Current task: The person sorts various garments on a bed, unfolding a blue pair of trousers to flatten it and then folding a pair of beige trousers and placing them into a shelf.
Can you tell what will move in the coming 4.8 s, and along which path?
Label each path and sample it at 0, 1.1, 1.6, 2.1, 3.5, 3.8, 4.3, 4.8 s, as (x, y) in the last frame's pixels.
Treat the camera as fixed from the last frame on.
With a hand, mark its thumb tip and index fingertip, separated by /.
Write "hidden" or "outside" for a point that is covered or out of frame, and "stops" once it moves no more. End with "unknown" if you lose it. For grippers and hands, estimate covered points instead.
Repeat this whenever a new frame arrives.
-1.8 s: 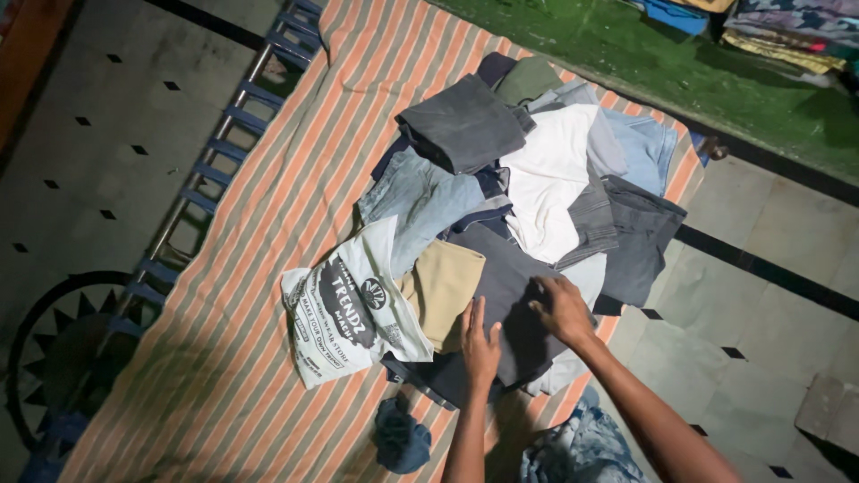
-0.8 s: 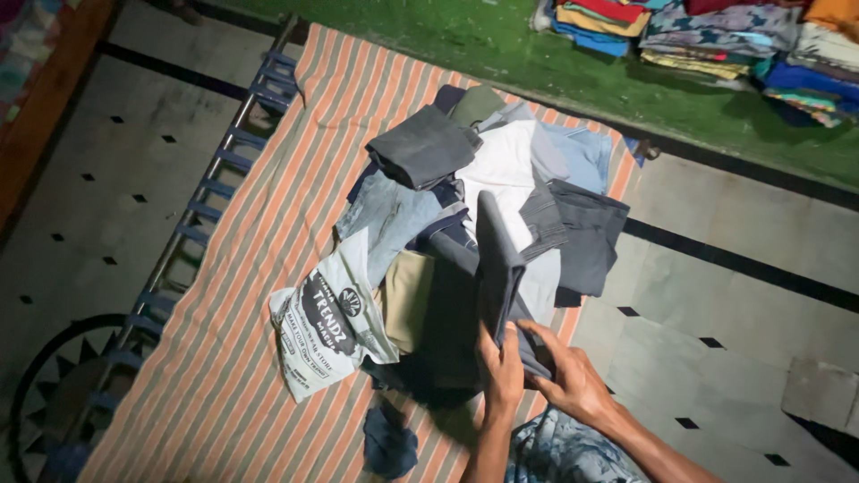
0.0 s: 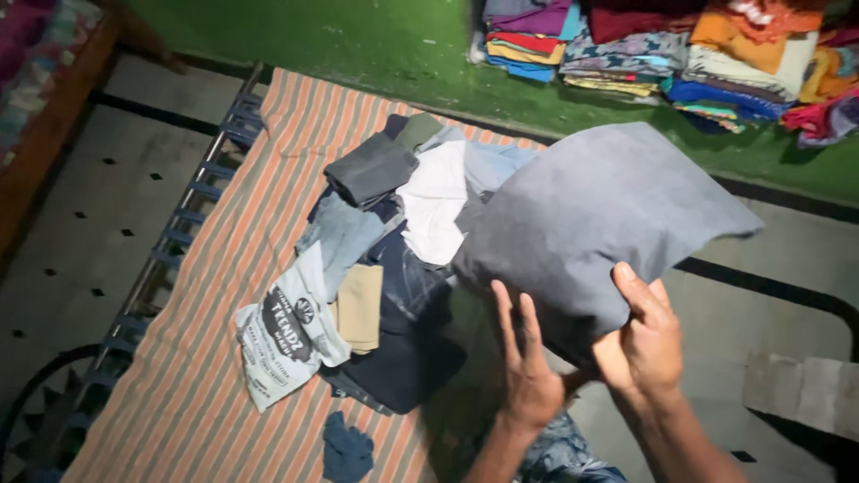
dark grey trousers: (597, 228) (705, 341) (694, 295) (662, 282) (574, 279) (610, 294) (830, 159) (647, 250)
left hand: (600, 364)/(521, 295) (641, 284)/(644, 266) (610, 280)/(625, 268) (504, 218)/(516, 215) (579, 316)/(586, 289) (547, 273)/(536, 268) (607, 187)/(642, 158) (562, 198)/(539, 200)
right hand: (628, 271)/(619, 248) (698, 420)/(764, 334) (686, 374)/(705, 338) (730, 358)/(726, 327) (604, 302)/(608, 293) (658, 304)/(672, 287) (761, 254)/(762, 243) (782, 270)/(787, 264)

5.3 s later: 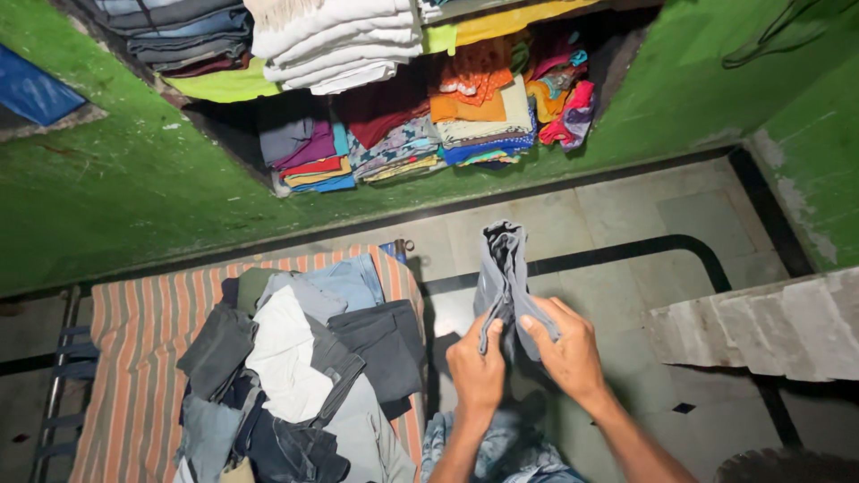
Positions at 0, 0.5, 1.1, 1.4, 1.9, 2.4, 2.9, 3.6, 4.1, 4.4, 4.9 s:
dark grey trousers: (506, 288) (506, 280) (480, 336) (461, 343) (474, 280) (441, 276) (415, 309) (343, 367) (359, 396) (339, 406) (319, 396)
left hand: (494, 322)/(491, 312) (508, 348)/(473, 292) (429, 343)/(446, 313) (410, 344)/(406, 319) (509, 330)/(439, 291) (486, 296)/(483, 281) (461, 314)/(448, 298) (309, 454)/(301, 426) (359, 462)/(330, 453) (386, 437)/(377, 418) (401, 395)/(394, 380)
right hand: (526, 316)/(527, 299) (519, 330)/(508, 304) (558, 349)/(538, 300) (545, 329)/(546, 309) (522, 279)/(527, 222) (525, 337)/(511, 260) (501, 339)/(520, 298) (452, 370)/(422, 336) (410, 453)/(377, 417) (420, 404)/(419, 382) (436, 335)/(429, 344)

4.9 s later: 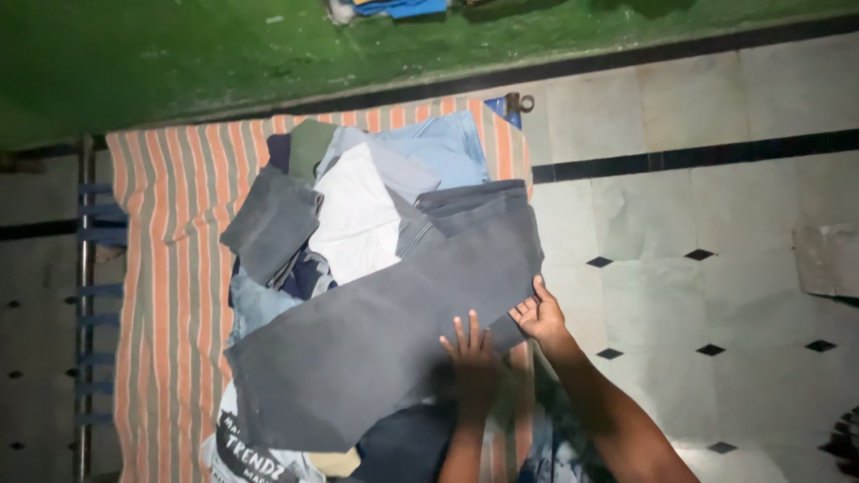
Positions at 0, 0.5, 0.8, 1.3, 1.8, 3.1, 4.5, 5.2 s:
dark grey trousers: (396, 335) (400, 345) (388, 345) (394, 346) (406, 345) (377, 337) (462, 324) (484, 299)
left hand: (495, 349)/(487, 330) (484, 370)/(487, 357) (492, 367)/(490, 344) (512, 358)/(502, 335) (503, 366)/(503, 357) (388, 324)/(414, 293) (675, 240)/(623, 212) (524, 322)/(528, 291)
right hand: (535, 275)/(522, 281) (548, 282)/(540, 293) (515, 328)/(512, 325) (545, 310)/(523, 326) (550, 302)/(541, 299) (498, 343)/(484, 330) (677, 286)/(679, 264) (750, 226)/(745, 221)

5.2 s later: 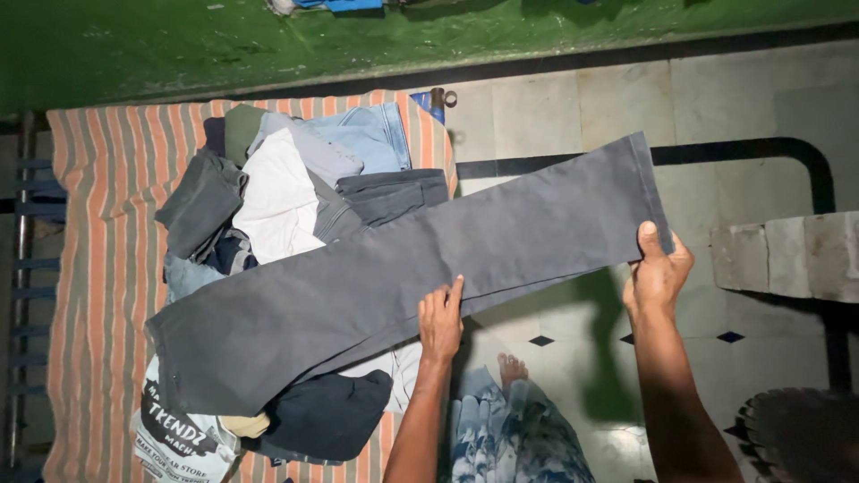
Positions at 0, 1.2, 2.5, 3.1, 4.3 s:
dark grey trousers: (409, 279) (371, 298) (306, 326) (326, 311) (297, 336)
left hand: (451, 306)/(456, 276) (464, 277)/(453, 261) (351, 321)/(340, 292) (414, 333)/(376, 305) (385, 349)/(383, 322)
right hand: (646, 224)/(645, 220) (575, 263)/(582, 255) (436, 302)/(444, 263) (475, 285)/(473, 281) (330, 354)/(330, 326)

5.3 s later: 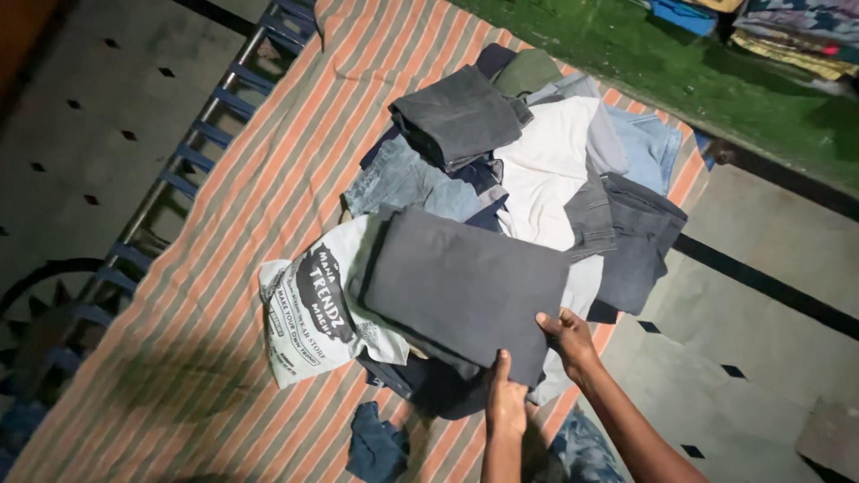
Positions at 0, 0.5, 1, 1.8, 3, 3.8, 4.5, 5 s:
dark grey trousers: (463, 293) (464, 284) (467, 287) (452, 292) (494, 270) (496, 258) (549, 313) (667, 379)
left hand: (500, 352)/(507, 343) (500, 294)/(479, 261) (417, 260)/(375, 250) (454, 286)/(427, 254) (513, 349)/(489, 306) (439, 236)/(415, 218) (490, 340)/(492, 329) (602, 416)/(585, 364)
right hand: (534, 312)/(540, 300) (476, 342)/(497, 285) (491, 350)/(500, 303) (470, 349)/(477, 300) (588, 287)/(586, 284) (521, 288)/(504, 300) (602, 336)/(595, 312) (746, 396)/(734, 343)

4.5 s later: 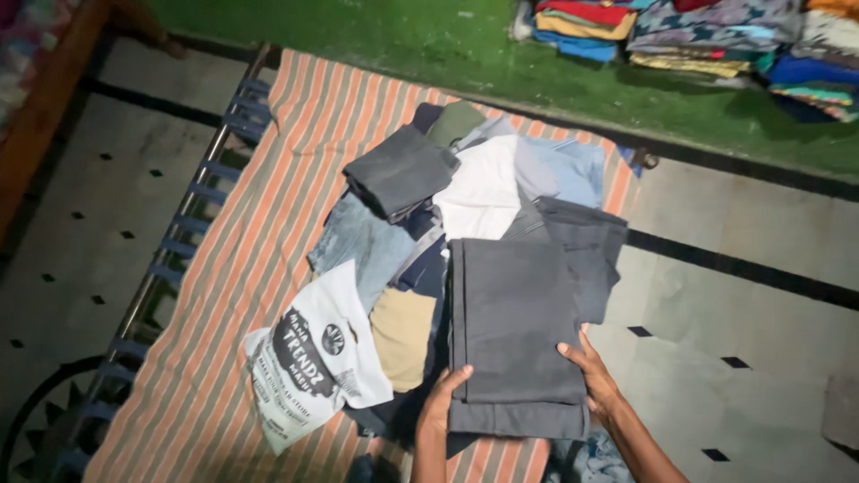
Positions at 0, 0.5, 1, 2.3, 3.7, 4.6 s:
dark grey trousers: (517, 335) (610, 369) outside hidden hidden hidden
left hand: (468, 370)/(474, 362) (554, 412)/(541, 371) (786, 427)/(755, 337) unknown
right hand: (561, 345)/(561, 326) (678, 368)/(669, 324) outside unknown

